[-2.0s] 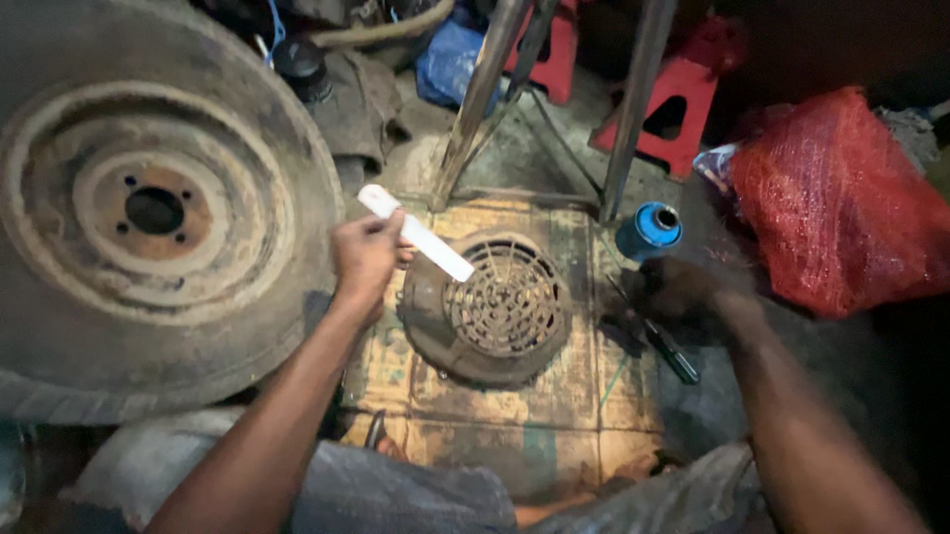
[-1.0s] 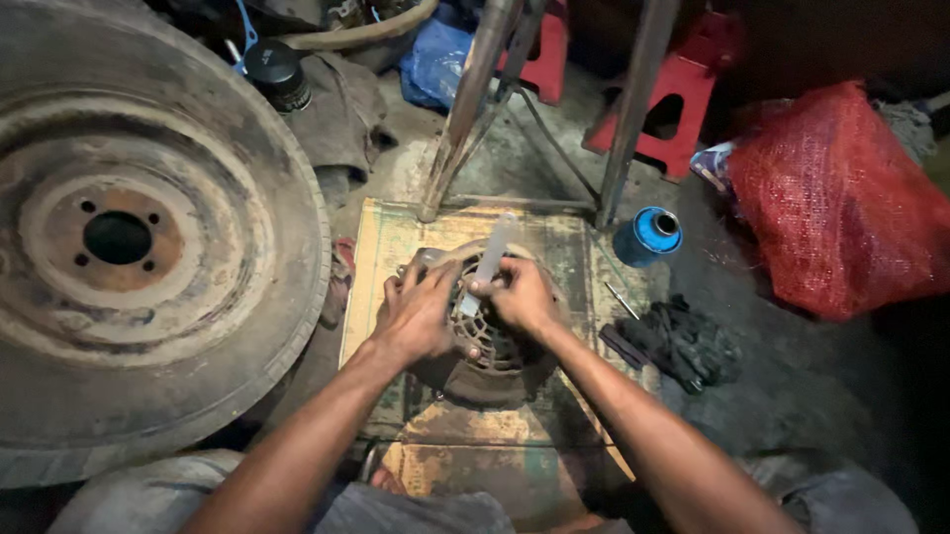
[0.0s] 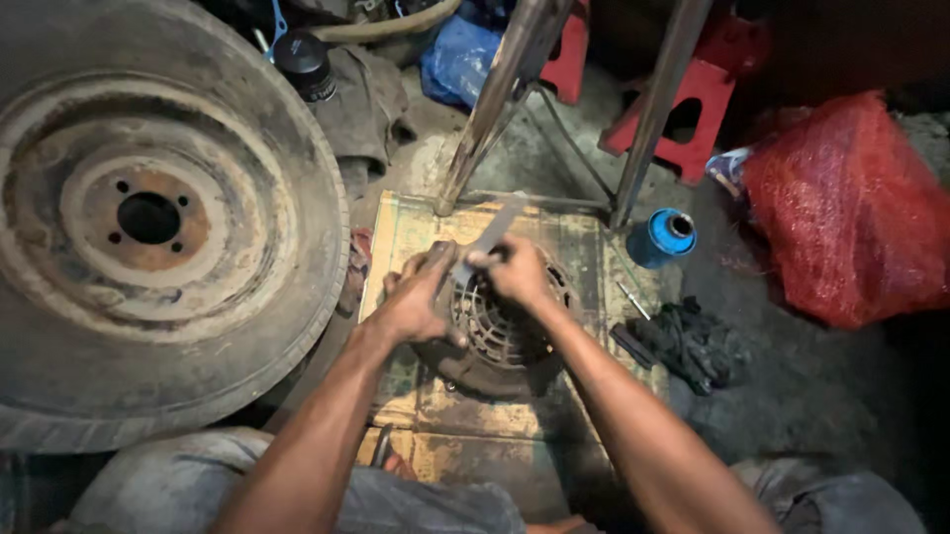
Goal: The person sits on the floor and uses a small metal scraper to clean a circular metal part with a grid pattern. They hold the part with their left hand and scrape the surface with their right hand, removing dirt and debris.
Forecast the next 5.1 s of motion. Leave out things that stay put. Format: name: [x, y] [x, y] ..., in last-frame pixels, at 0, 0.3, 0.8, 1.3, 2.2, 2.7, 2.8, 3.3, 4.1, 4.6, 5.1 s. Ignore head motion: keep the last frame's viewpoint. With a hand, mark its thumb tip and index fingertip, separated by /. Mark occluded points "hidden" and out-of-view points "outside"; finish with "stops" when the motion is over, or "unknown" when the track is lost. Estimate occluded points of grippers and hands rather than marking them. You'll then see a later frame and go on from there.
flat metal scraper blade: [488, 239] [477, 236] [462, 270] [466, 280] [531, 309] [593, 297] [561, 313] [614, 273] [578, 268] [581, 270] [576, 277]
round metal cover with grid: [491, 316] [493, 318] [492, 318] [495, 318] [491, 308] [506, 307] [505, 305] [502, 308] [461, 285] stops
left hand: [462, 347]/[447, 244] [449, 340]/[458, 250] [459, 350]/[453, 292] [453, 350]/[462, 266] [474, 363]/[481, 265] [490, 353]/[483, 263] [491, 349]/[487, 259] [512, 370]/[516, 293] [475, 343]/[470, 279] stops
right hand: [471, 255]/[482, 244] [469, 257]/[479, 244] [465, 293]/[468, 279] [470, 300]/[468, 280] [524, 325]/[536, 311] [569, 319]/[578, 314] [555, 327]/[573, 320] [591, 293]/[598, 290] [555, 278]/[553, 283] [552, 285]/[555, 290] [547, 290]/[550, 296]

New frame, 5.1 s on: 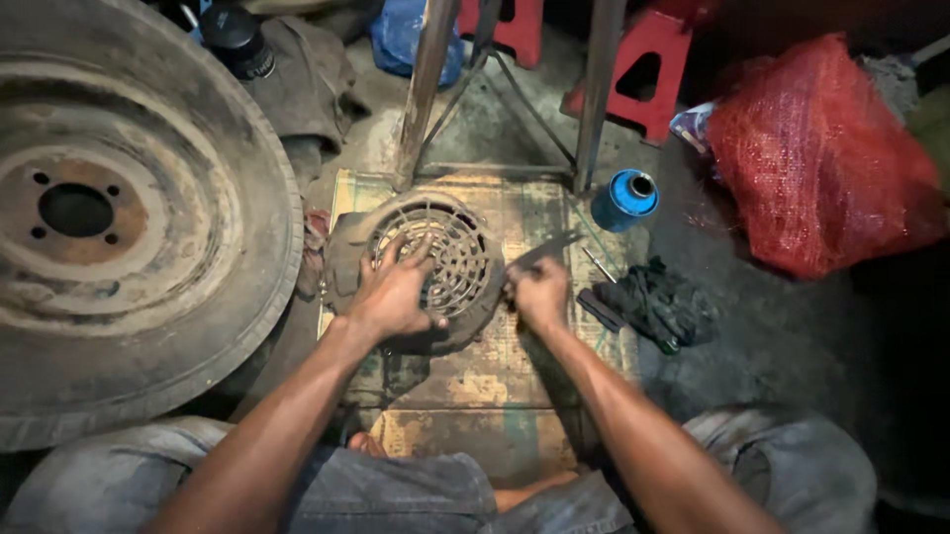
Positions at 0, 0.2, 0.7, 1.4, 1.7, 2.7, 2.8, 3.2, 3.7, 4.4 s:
right hand: [511, 270]/[514, 276] [509, 272]/[518, 277] [506, 279]/[511, 285] [498, 286]/[502, 286] [504, 282]/[508, 283] [514, 276]/[522, 272] [513, 276]/[520, 272] [514, 271]/[515, 273] stops

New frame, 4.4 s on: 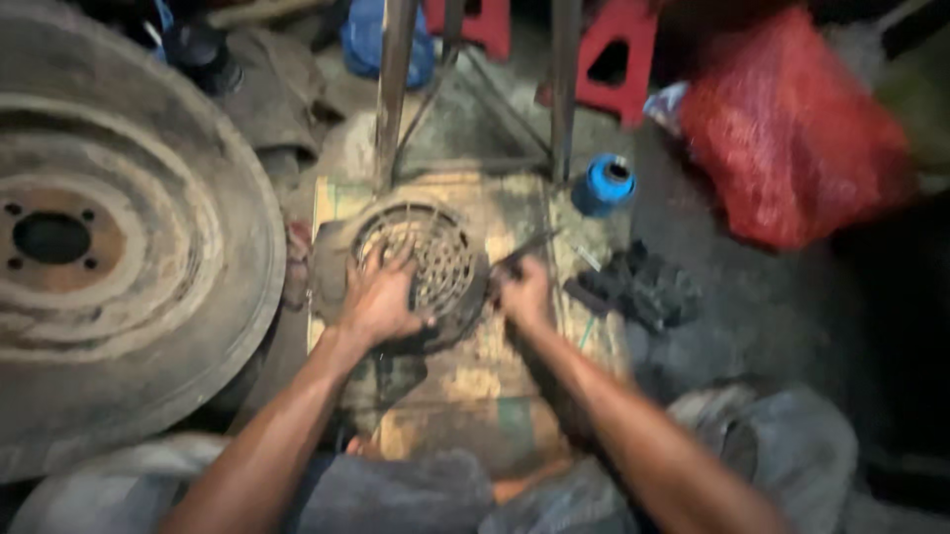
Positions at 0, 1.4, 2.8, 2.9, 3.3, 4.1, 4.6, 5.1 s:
flat metal scraper blade: [524, 252] [515, 288] [468, 280] [468, 273] [461, 306] [461, 270] [459, 284] [465, 289]
round metal cover with grid: [402, 274] [387, 288] [378, 285] stops
left hand: [429, 325]/[412, 267] [456, 305]/[390, 271] [404, 298]/[389, 238] [400, 294]/[390, 238] [396, 291]/[391, 236] [404, 299]/[392, 239] [416, 299]/[397, 238] [415, 300]/[393, 240]
right hand: [500, 262]/[501, 259] [529, 264]/[508, 254] [471, 296]/[461, 279] [470, 286]/[463, 271] [467, 310]/[462, 291] [462, 288]/[456, 269] [460, 291]/[450, 271] [464, 299]/[458, 275]

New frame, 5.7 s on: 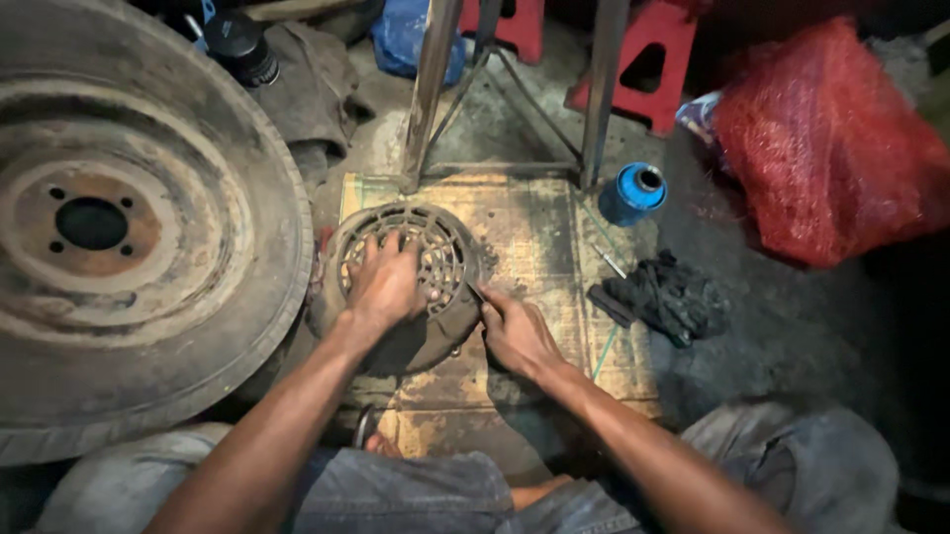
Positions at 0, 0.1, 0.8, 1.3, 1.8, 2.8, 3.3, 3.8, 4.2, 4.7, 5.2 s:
flat metal scraper blade: [481, 298] [482, 268] [481, 288] [480, 263] [474, 250] [475, 287] [471, 294] [460, 314] stops
right hand: [489, 300]/[477, 276] [489, 291]/[480, 268] [504, 309]/[477, 271] [486, 294]/[477, 264] [486, 275]/[482, 258] [482, 314]/[468, 283] [476, 309]/[473, 284] [467, 323]/[465, 299] [470, 315]/[457, 301] [471, 310]/[462, 297] [468, 318]/[460, 298]

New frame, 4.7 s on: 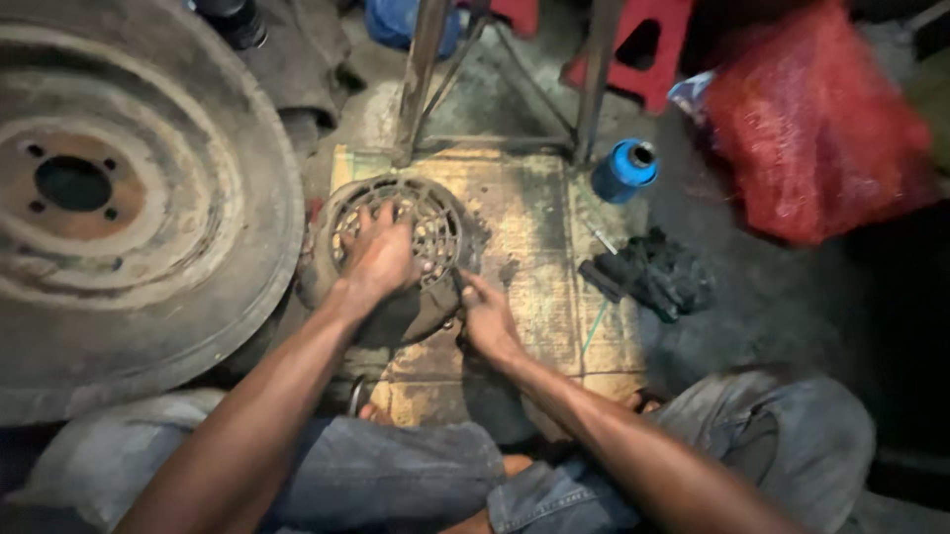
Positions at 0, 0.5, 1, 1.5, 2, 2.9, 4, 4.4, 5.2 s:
flat metal scraper blade: [462, 282] [461, 287] [481, 268] [464, 284] [476, 274] [471, 273] [476, 311] [456, 295] [459, 292]
right hand: [469, 287]/[459, 274] [466, 294]/[458, 275] [496, 286]/[484, 262] [481, 312]/[465, 282] [503, 290]/[472, 265] [499, 288]/[471, 269] [471, 313]/[488, 329] [455, 294]/[464, 306] [454, 294]/[463, 301]

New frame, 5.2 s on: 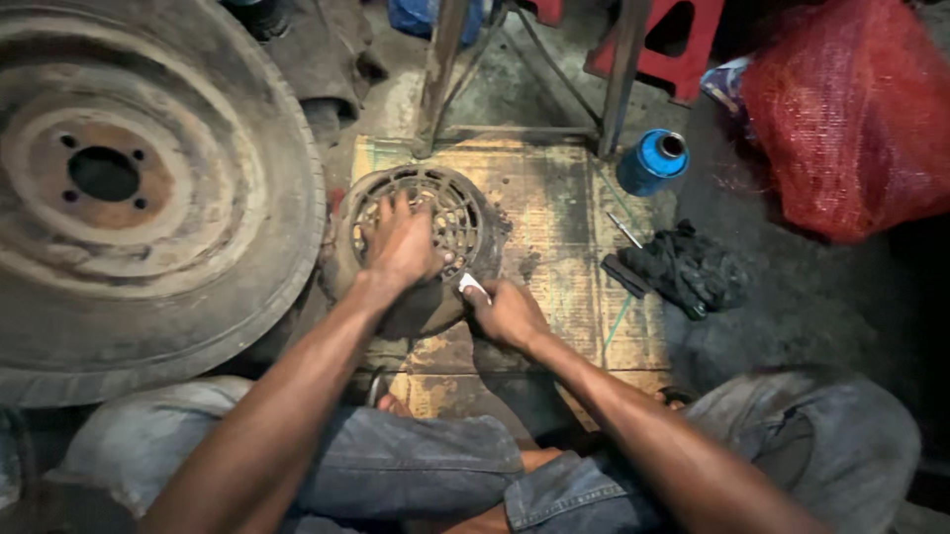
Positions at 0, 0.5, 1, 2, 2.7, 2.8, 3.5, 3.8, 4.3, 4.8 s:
flat metal scraper blade: [473, 288] [469, 287] [476, 300] [468, 298] [476, 300] [472, 297] [469, 304] [467, 292] [488, 274] [491, 271]
right hand: [468, 289]/[478, 297] [466, 292]/[477, 301] [472, 301]/[480, 305] [471, 315]/[465, 284] [483, 315]/[474, 292] [474, 312]/[468, 288] [466, 306]/[474, 296] [470, 293]/[472, 281] [483, 275]/[485, 264] [477, 287]/[479, 277]

